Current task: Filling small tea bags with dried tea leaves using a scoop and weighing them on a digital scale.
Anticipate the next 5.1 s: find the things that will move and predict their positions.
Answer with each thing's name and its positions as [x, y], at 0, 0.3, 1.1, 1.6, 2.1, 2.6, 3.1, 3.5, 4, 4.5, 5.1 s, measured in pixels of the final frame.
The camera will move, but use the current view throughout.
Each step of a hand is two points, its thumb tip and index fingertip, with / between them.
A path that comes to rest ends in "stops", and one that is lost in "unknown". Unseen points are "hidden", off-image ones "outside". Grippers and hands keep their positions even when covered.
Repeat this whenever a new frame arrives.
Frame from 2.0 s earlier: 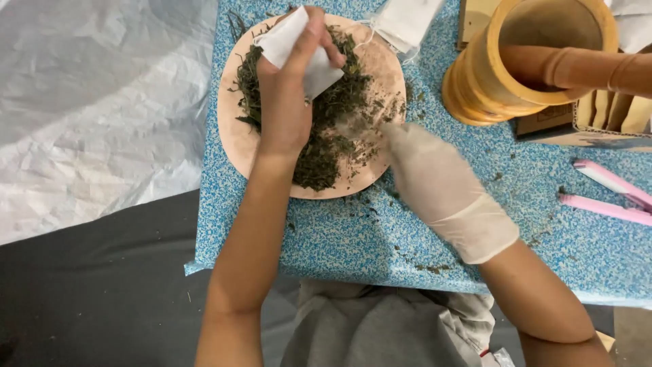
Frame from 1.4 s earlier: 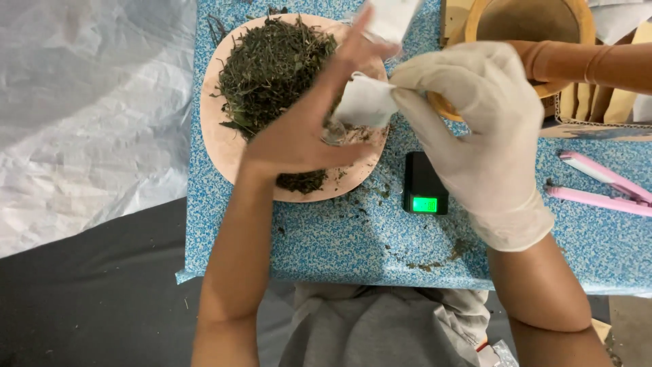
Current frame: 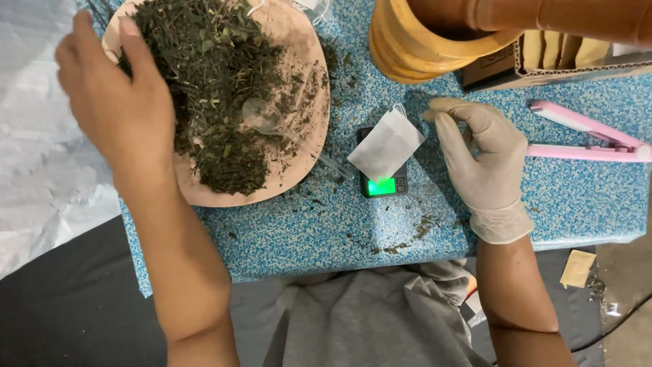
white tea bag: [386, 147] [386, 147] [386, 147] [386, 147] [386, 147] [386, 147] [386, 147] [386, 147] [386, 147] [374, 130] [345, 125]
pink plate of tea leaves: [217, 96] [217, 95] [221, 94] [236, 98] [245, 103] stops
left hand: [125, 31]/[85, 13] [118, 32]/[86, 14] [135, 33]/[106, 18] [168, 34]/[147, 12] [179, 34]/[154, 10] [171, 18]/outside [179, 23]/outside [181, 24]/outside [183, 24]/outside [374, 162]/[394, 101] [370, 131]/[349, 134]
right hand: [443, 114]/[437, 119] [442, 114]/[436, 109] [432, 117]/[433, 107] [425, 120]/[423, 109] [419, 125]/[419, 119] [418, 123]/[419, 122] [421, 124]/[420, 123] [422, 122]/[421, 123] [424, 119]/[421, 125] [408, 129]/[414, 130] [374, 119]/[377, 112]

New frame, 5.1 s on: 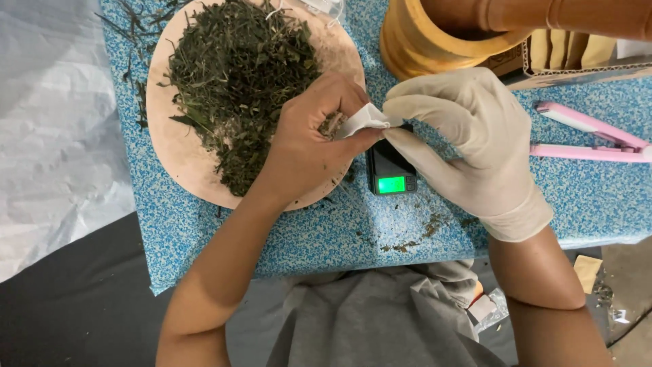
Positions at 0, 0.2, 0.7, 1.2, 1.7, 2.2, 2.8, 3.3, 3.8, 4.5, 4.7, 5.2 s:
white tea bag: [362, 120] [361, 126] [414, 136] [405, 135] [405, 135] [405, 135] [410, 136] [388, 144] [378, 141] [378, 152] [370, 153] [364, 142]
left hand: [385, 127]/[364, 130] [380, 132]/[367, 131] [380, 163]/[387, 82] [358, 113]/[369, 72] [361, 113]/[374, 84] [362, 115]/[374, 89] [401, 160]/[410, 112] [389, 145]/[395, 131] [383, 147]/[387, 133] [394, 157]/[407, 129] [402, 157]/[417, 125] [387, 135]/[394, 118]
right hand: [388, 115]/[393, 109] [382, 121]/[395, 119] [444, 118]/[444, 106] [458, 105]/[457, 95] [452, 107]/[451, 98] [449, 107]/[450, 98] [418, 141]/[427, 124] [407, 144]/[424, 123] [396, 140]/[412, 127] [401, 133]/[401, 134] [398, 139]/[386, 132] [406, 109]/[392, 132]

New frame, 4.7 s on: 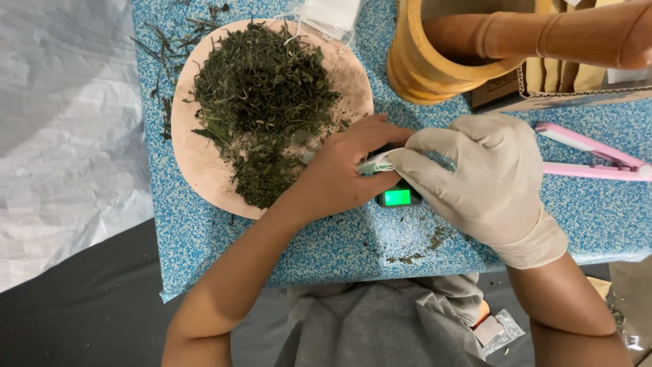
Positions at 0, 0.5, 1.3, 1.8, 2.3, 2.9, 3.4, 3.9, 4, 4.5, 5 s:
white tea bag: [378, 163] [373, 153] [291, 99] [214, 80] [208, 83] [265, 86] [325, 105] [334, 110] [334, 109] [339, 108] [340, 103]
clear plastic scoop: [303, 144] [303, 144] [303, 144] [306, 155] [289, 185] [332, 148] [347, 106] [346, 110] [348, 110] [353, 110] [358, 101]
left hand: [408, 169]/[421, 140] [393, 149]/[400, 133] [330, 88]/[309, 89] [252, 60]/[239, 42] [242, 65]/[239, 62] [309, 76]/[292, 66] [328, 91]/[330, 80] [336, 95]/[335, 84] [338, 99]/[336, 80] [350, 109]/[340, 82] [353, 100]/[338, 82]
right hand: [404, 152]/[392, 145] [411, 125]/[398, 145] [344, 145]/[349, 160] [338, 148]/[349, 147] [312, 183]/[318, 168] [385, 144]/[383, 130] [393, 103]/[399, 79] [377, 79]/[415, 118] [375, 98]/[389, 86] [381, 102]/[389, 87] [388, 92]/[402, 76]

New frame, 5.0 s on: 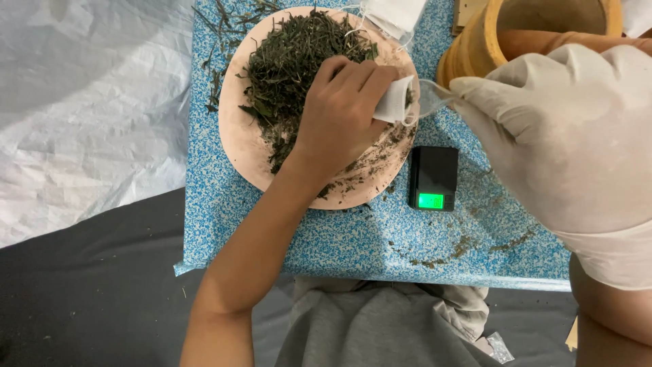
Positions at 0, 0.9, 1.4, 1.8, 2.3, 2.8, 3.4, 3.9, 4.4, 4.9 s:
white tea bag: [395, 100] [392, 102] [395, 103] [398, 101] [384, 89] [433, 126] [451, 164] [451, 164] [451, 164] [450, 139]
clear plastic scoop: [428, 98] [428, 104] [429, 105] [430, 101] [465, 107] [516, 137] [512, 139] [508, 140] [508, 143] [492, 152]
left hand: [404, 100]/[397, 80] [399, 99]/[393, 81] [402, 98]/[394, 82] [396, 103]/[397, 78] [392, 101]/[394, 66] [455, 125]/[467, 110] [447, 116]/[437, 78] [429, 112]/[431, 98] [454, 154]/[431, 134] [458, 142]/[448, 130]
right hand: [450, 95]/[466, 82] [446, 95]/[468, 98] [445, 90]/[505, 126] [437, 91]/[485, 112] [509, 118]/[509, 98] [534, 160]/[547, 143] [528, 161]/[540, 147] [524, 162]/[534, 146] [527, 165]/[534, 150] [510, 172]/[518, 155]

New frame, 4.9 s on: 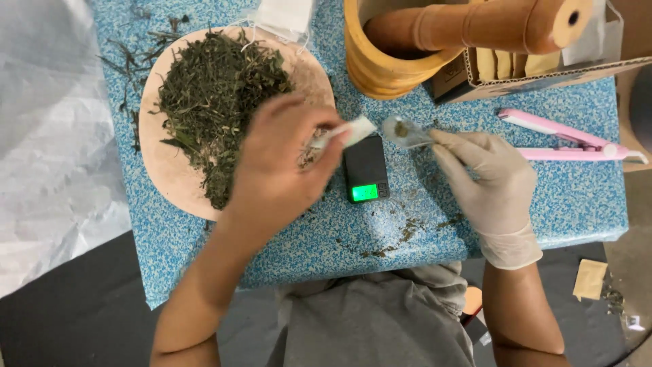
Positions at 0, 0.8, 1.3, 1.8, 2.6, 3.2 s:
white tea bag: [346, 134] [362, 155] hidden hidden hidden hidden
clear plastic scoop: [407, 134] [315, 148] [261, 156] stops
left hand: [347, 138]/[345, 125] [363, 159]/[359, 146] [369, 157]/[375, 137] [264, 71]/[261, 63] [227, 19]/[236, 3] [253, 13]/outside
right hand: [435, 148]/[437, 131] [378, 176]/[383, 133] unknown

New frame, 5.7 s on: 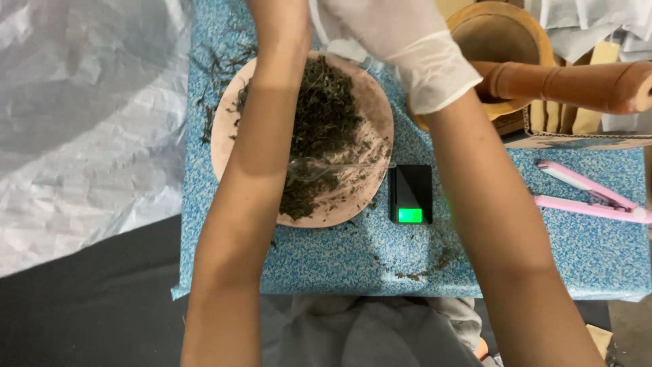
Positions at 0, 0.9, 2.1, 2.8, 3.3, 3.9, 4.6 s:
plastic pack of empty tea bags: [338, 31] [315, 23] [353, 40] stops
white tea bag: hidden hidden [329, 135] [378, 142] [382, 156] [378, 175] [372, 178]
right hand: [298, 3]/[301, 7] [312, 11]/[335, 19] [347, 123]/[347, 122] [390, 159]/[398, 138] [402, 150]/[403, 142] [397, 165]/[408, 163] [384, 173]/[384, 173]

